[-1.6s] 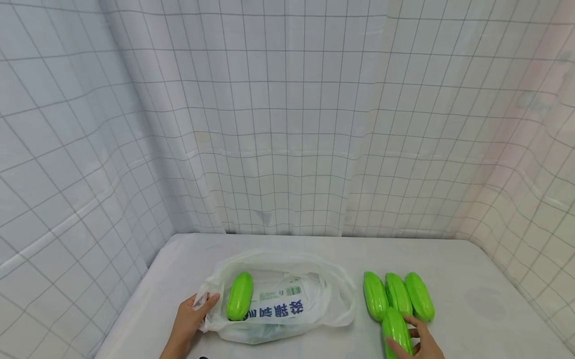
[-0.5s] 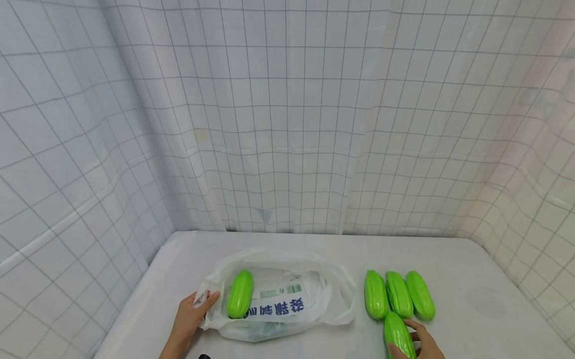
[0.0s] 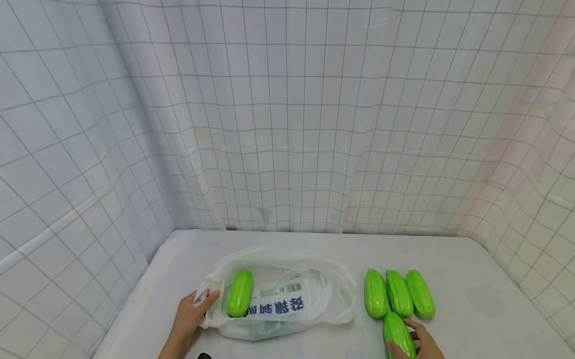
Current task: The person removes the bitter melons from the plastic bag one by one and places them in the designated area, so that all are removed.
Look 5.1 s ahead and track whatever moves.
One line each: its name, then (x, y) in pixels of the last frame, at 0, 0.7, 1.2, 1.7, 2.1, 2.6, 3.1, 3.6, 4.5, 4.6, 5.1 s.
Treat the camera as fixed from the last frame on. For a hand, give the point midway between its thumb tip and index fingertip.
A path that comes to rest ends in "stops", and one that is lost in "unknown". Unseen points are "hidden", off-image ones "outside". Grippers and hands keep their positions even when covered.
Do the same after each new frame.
right hand: (384, 330) (385, 330) (386, 330) (393, 325) (396, 317) (395, 302) (385, 295) (372, 293) (337, 284) (331, 282) (307, 285)

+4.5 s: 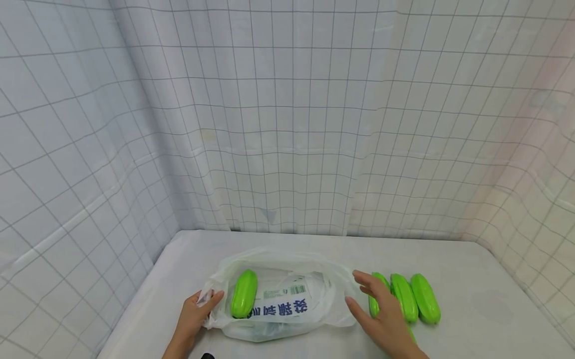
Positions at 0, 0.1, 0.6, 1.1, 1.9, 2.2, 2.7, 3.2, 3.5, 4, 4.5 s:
right hand: (341, 286) (335, 284) (311, 287) (293, 281) (273, 281) (265, 279) (251, 281) (244, 281) (242, 279) stops

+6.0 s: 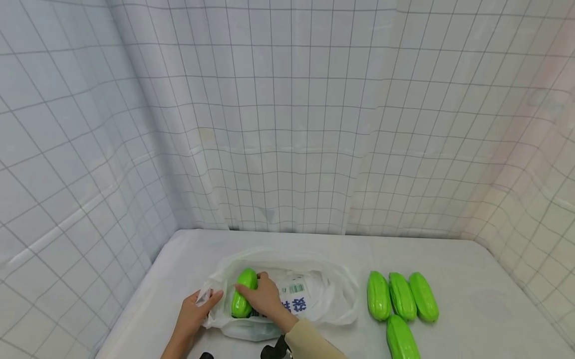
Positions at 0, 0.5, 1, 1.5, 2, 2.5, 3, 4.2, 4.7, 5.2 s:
green bitter melon: (244, 293) (247, 292) (251, 290) (254, 289) (257, 289) (263, 287) (267, 287) (279, 289) (290, 289) (302, 290)
right hand: (237, 281) (241, 279) (244, 279) (247, 279) (250, 278) (255, 274) (258, 273) (269, 274) (279, 275) (293, 276)

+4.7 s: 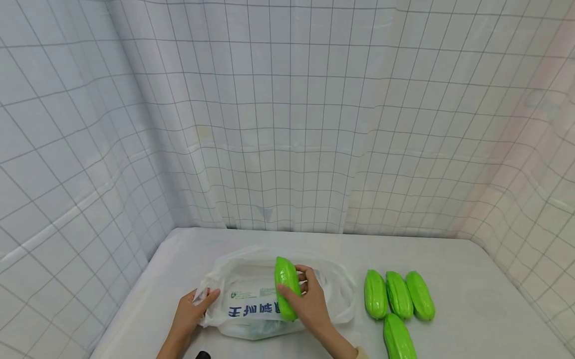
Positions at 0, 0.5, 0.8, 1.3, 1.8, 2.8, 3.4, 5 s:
green bitter melon: (287, 288) (300, 290) (309, 290) (320, 293) (335, 295) (365, 297) (392, 305) (424, 331)
right hand: (276, 274) (290, 276) (300, 276) (312, 279) (325, 280) (357, 281) (385, 290) (418, 318)

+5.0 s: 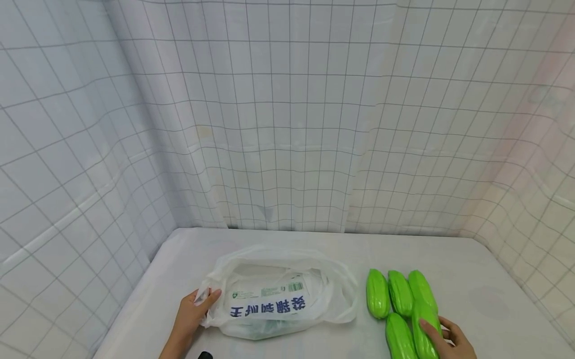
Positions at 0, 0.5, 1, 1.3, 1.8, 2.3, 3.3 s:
right hand: (420, 318) (422, 325) (425, 334) stops

